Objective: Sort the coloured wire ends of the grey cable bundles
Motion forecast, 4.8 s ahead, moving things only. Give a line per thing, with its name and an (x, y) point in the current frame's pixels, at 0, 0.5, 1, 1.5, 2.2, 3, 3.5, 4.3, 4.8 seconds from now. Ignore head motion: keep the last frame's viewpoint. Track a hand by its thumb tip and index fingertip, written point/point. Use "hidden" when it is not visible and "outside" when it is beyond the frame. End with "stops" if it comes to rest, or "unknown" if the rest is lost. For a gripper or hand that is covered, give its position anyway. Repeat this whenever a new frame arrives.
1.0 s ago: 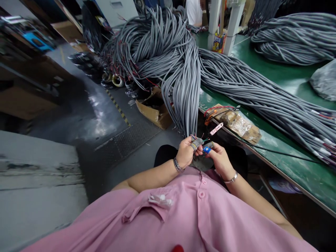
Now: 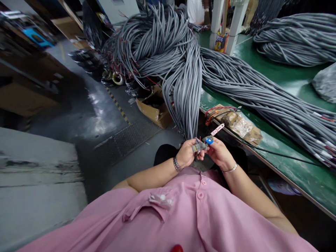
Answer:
grey cable bunch with short coloured wire ends: (192, 136) (191, 136) (191, 134) (191, 135) (191, 135) (192, 128) stops
left hand: (205, 146)/(205, 149) (204, 144)/(202, 147) (203, 142)/(200, 146) (204, 144)/(202, 147) (203, 144)/(202, 148) (212, 139)/(211, 142) (210, 140)/(209, 144) (210, 142)/(209, 146) (210, 140)/(208, 143)
right hand: (207, 139)/(208, 144) (215, 139)/(209, 144) (207, 143)/(208, 144) (208, 141)/(209, 144) (209, 138)/(211, 142) (224, 125)/(218, 130) (224, 125)/(218, 129) (230, 124)/(217, 131) (226, 125)/(216, 130)

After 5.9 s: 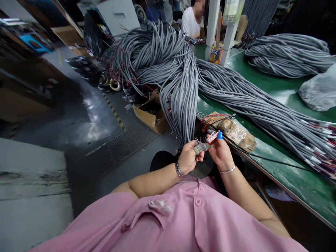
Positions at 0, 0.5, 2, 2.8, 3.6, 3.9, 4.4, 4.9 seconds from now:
left hand: (205, 145)/(202, 149) (204, 149)/(201, 152) (206, 152)/(202, 155) (203, 152)/(200, 156) (201, 151)/(198, 155) (201, 147)/(199, 150) (205, 145)/(203, 148) (204, 147)/(202, 150)
right hand: (219, 132)/(212, 135) (219, 137)/(209, 143) (208, 153)/(209, 155) (202, 148)/(204, 151) (205, 147)/(205, 150) (221, 135)/(212, 139) (221, 132)/(212, 137) (225, 133)/(212, 137)

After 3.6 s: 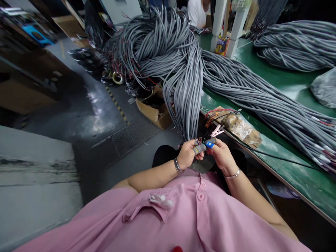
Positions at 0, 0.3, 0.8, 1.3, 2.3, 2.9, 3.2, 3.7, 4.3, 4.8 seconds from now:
grey cable bunch with short coloured wire ends: (191, 137) (191, 133) (192, 133) (192, 133) (191, 133) (190, 129) (191, 129) (190, 131) (191, 137) (191, 137)
left hand: (205, 146)/(202, 150) (206, 142)/(203, 145) (210, 140)/(207, 143) (208, 142)/(206, 145) (209, 142)/(207, 145) (209, 138)/(204, 138) (208, 139)/(205, 138) (206, 144)/(205, 142) (282, 245)/(292, 236) outside
right hand: (209, 143)/(209, 145) (226, 131)/(216, 135) (226, 127)/(216, 132) (231, 128)/(216, 132) (228, 128)/(216, 132) (226, 130)/(216, 133) (224, 128)/(218, 131) (227, 130)/(215, 136) (324, 108)/(306, 107) (332, 131)/(298, 118)

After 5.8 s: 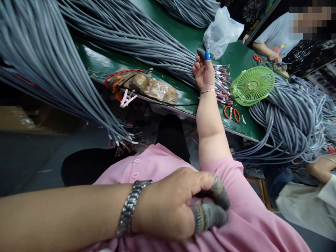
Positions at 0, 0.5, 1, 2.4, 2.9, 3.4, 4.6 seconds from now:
left hand: (224, 217)/(227, 215) outside/(213, 244) outside (213, 157)/(205, 145) (206, 155)/(201, 143) (218, 223)/(235, 203) (214, 232)/(257, 216)

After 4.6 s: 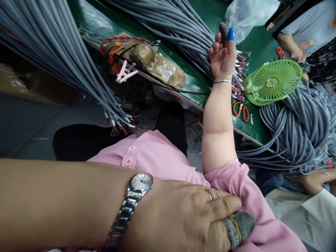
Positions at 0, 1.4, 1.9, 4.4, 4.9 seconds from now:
grey cable bunch with white sleeves and long wire ends: hidden (188, 9) (188, 9) (179, 8) outside
left hand: outside (152, 86)/(170, 87) (138, 9)/outside outside outside
right hand: (231, 30)/(224, 30) (207, 14)/(205, 24) (159, 46)/(154, 43) unknown

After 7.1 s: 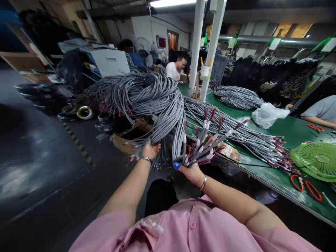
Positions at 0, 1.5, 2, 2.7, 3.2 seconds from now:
grey cable bunch with short coloured wire ends: (160, 132) (174, 154) (174, 154) hidden hidden
grey cable bunch with white sleeves and long wire ends: hidden (211, 170) (193, 156) (182, 154) (179, 157)

